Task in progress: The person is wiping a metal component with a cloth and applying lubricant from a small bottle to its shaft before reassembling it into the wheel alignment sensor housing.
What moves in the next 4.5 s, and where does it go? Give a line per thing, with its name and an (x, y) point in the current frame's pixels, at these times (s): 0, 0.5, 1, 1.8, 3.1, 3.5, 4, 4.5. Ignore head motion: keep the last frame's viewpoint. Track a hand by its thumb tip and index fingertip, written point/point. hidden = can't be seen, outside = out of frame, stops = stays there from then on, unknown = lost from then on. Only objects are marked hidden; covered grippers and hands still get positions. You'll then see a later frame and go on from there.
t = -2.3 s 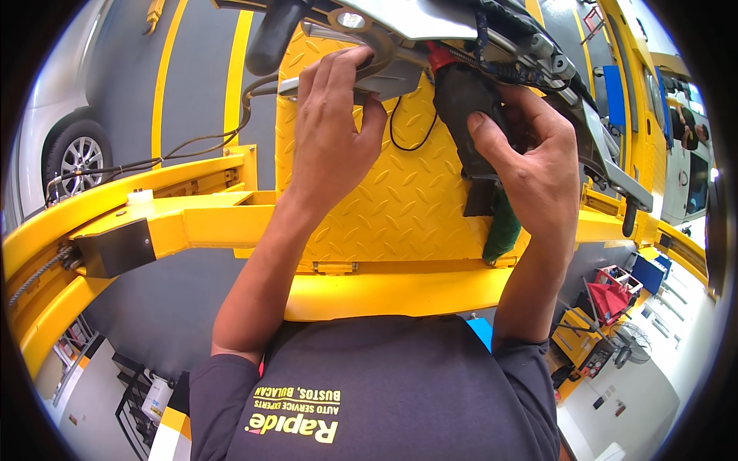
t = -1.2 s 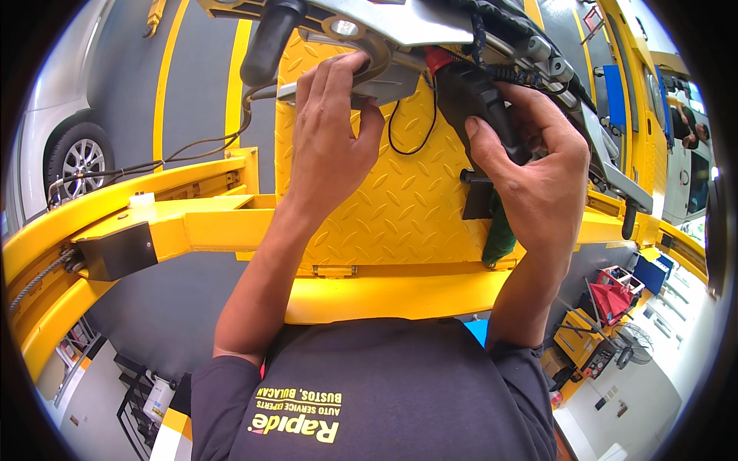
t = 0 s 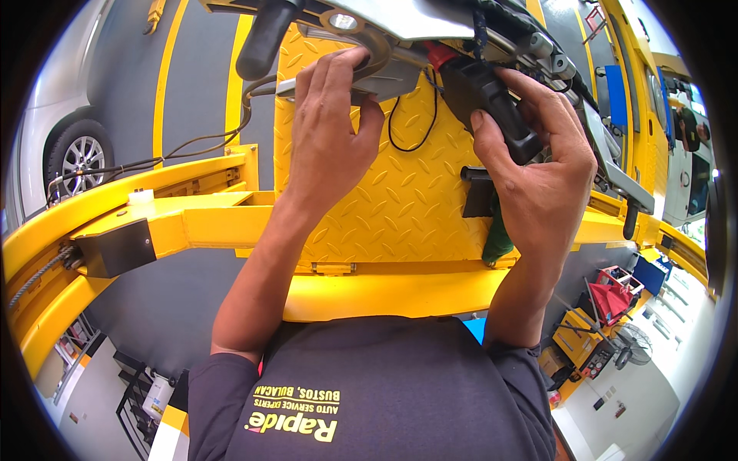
small black lubricant bottle with red nozzle: (481, 98) (485, 99) (487, 100) (484, 107) (439, 130) (389, 147) (558, 188) (560, 181)
left hand: (372, 93)/(368, 55) (371, 93)/(367, 55) (370, 93)/(366, 55) (369, 94)/(365, 56) (375, 139)/(362, 96) (348, 187)/(341, 151) (380, 198)/(390, 182) (370, 194)/(383, 180)
right hand: (486, 116)/(503, 73) (489, 110)/(504, 68) (487, 109)/(504, 68) (483, 121)/(506, 86) (448, 153)/(456, 123) (412, 178)/(416, 135) (557, 196)/(573, 188) (560, 188)/(573, 185)

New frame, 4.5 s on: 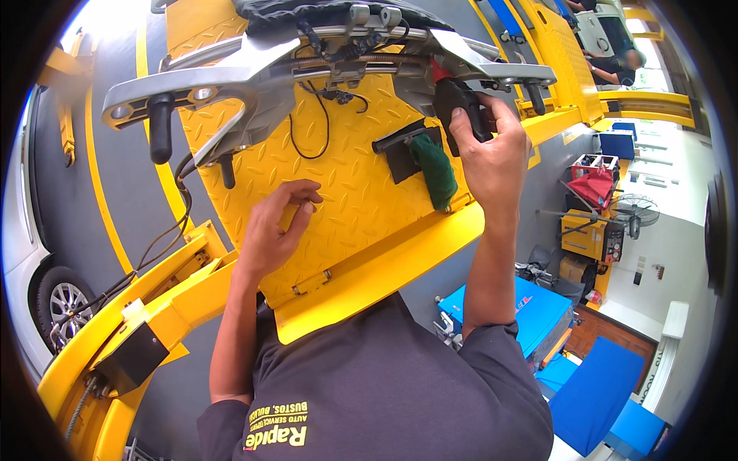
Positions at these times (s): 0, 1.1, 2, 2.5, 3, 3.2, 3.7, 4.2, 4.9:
small black lubricant bottle with red nozzle: (457, 106) (448, 104) (445, 105) (439, 105) (443, 106) (431, 105) (438, 105) (439, 105) (447, 104)
right hand: (458, 111)/(472, 102) (451, 103)/(470, 93) (447, 102)/(465, 94) (444, 102)/(463, 91) (444, 104)/(461, 94) (438, 103)/(454, 93) (443, 102)/(460, 91) (443, 103)/(460, 94) (450, 103)/(463, 96)

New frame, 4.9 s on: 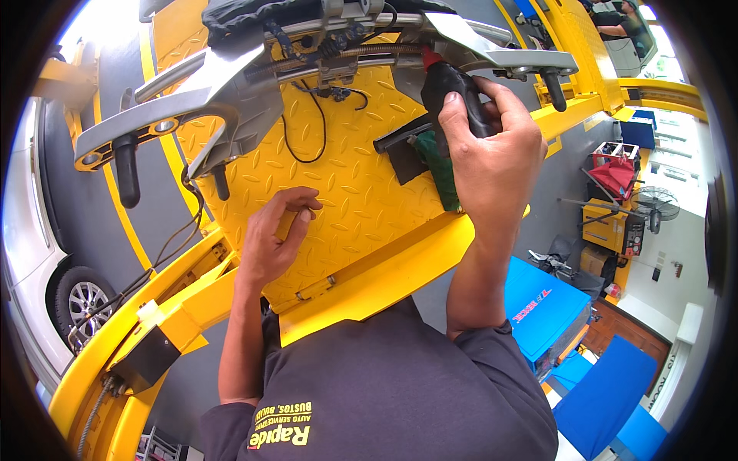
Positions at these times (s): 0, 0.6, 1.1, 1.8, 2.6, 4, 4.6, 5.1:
small black lubricant bottle with red nozzle: (453, 96) (444, 106) (353, 167) (360, 175) stops
left hand: (304, 213)/(311, 194) (303, 213)/(310, 194) (335, 211)/(327, 168) (350, 199)/(345, 160) (214, 125)/(177, 132) (249, 105)/(231, 120) stops
right hand: (453, 98)/(470, 88) (446, 108)/(462, 98) (375, 186)/(385, 154) (512, 102)/(508, 95) (513, 42)/(487, 34) (507, 51)/(492, 33) (505, 43)/(489, 32) (495, 33)/(478, 31)

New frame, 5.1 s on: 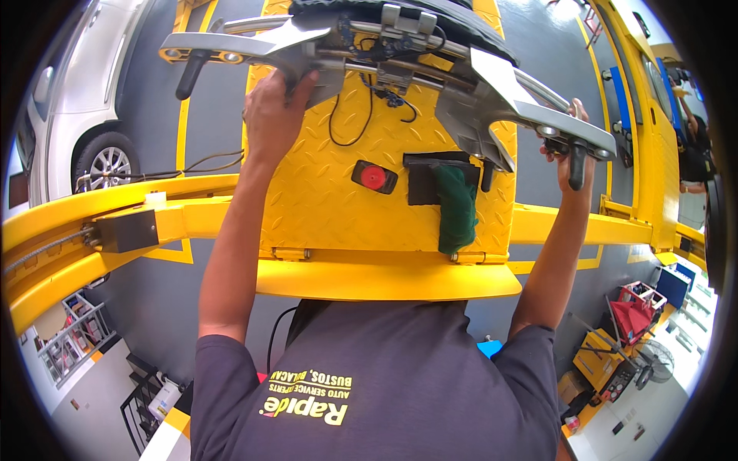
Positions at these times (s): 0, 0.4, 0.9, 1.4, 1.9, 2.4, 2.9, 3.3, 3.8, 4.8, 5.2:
silver wheel alignment sensor clamp assembly: (395, 65) (395, 62) (394, 62) (390, 62) (391, 65) (394, 64) (393, 63) (391, 62) (399, 60) (386, 64) (366, 52)
left hand: (315, 75)/(297, 81) (313, 74)/(298, 79) (313, 73)/(300, 79) (310, 74)/(295, 80) (314, 76)/(302, 79) (307, 70)/(293, 66) (307, 67)/(293, 63) (314, 70)/(298, 73) (323, 74)/(300, 80) (315, 93)/(303, 71) (285, 119)/(281, 92)
right hand: (569, 110)/(556, 104) (572, 119)/(558, 104) (565, 119)/(552, 105) (565, 118)/(554, 104) (573, 130)/(570, 102) (556, 125)/(546, 114) (554, 127)/(538, 119) (568, 120)/(546, 113) (575, 125)/(560, 117) (423, 197)/(442, 151) (368, 187)/(382, 159)

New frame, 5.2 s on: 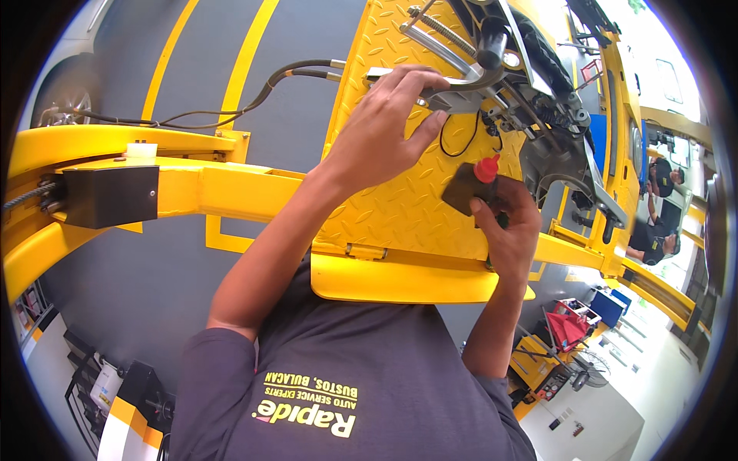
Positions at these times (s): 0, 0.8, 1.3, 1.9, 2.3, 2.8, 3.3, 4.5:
small black lubricant bottle with red nozzle: (475, 188) (419, 49) (427, 23) (418, 8) outside (442, 13) (442, 13) (436, 22)
left hand: (440, 116)/(438, 85) (428, 55)/(420, 25) (422, 29)/(427, 10) (431, 23)/(423, 5) (445, 24)/outside (462, 22)/outside (467, 20)/outside (446, 15)/outside
right hand: (472, 201)/(488, 180) (442, 111)/(430, 97) (426, 120)/(418, 108) stops

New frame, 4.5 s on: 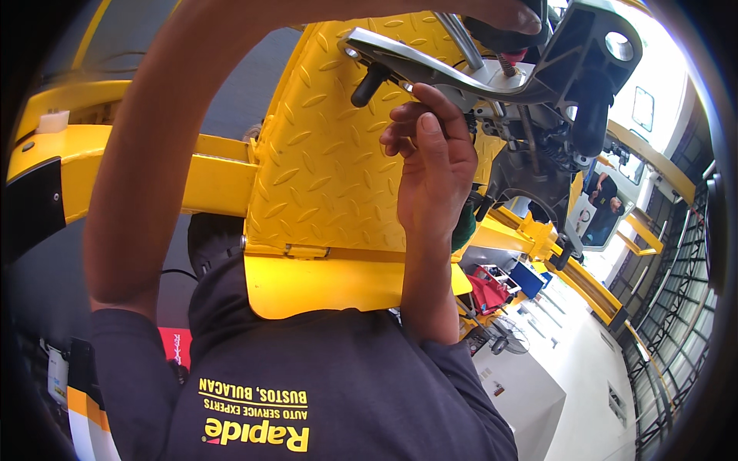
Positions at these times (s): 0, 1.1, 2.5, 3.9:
small black lubricant bottle with red nozzle: (507, 23) outside (504, 0) (499, 13)
left hand: (524, 22)/outside (508, 23)/outside (523, 17)/outside (517, 1)/outside
right hand: (424, 120)/(418, 90) (439, 128)/(471, 78) (441, 125)/(469, 79) (448, 129)/(475, 86)

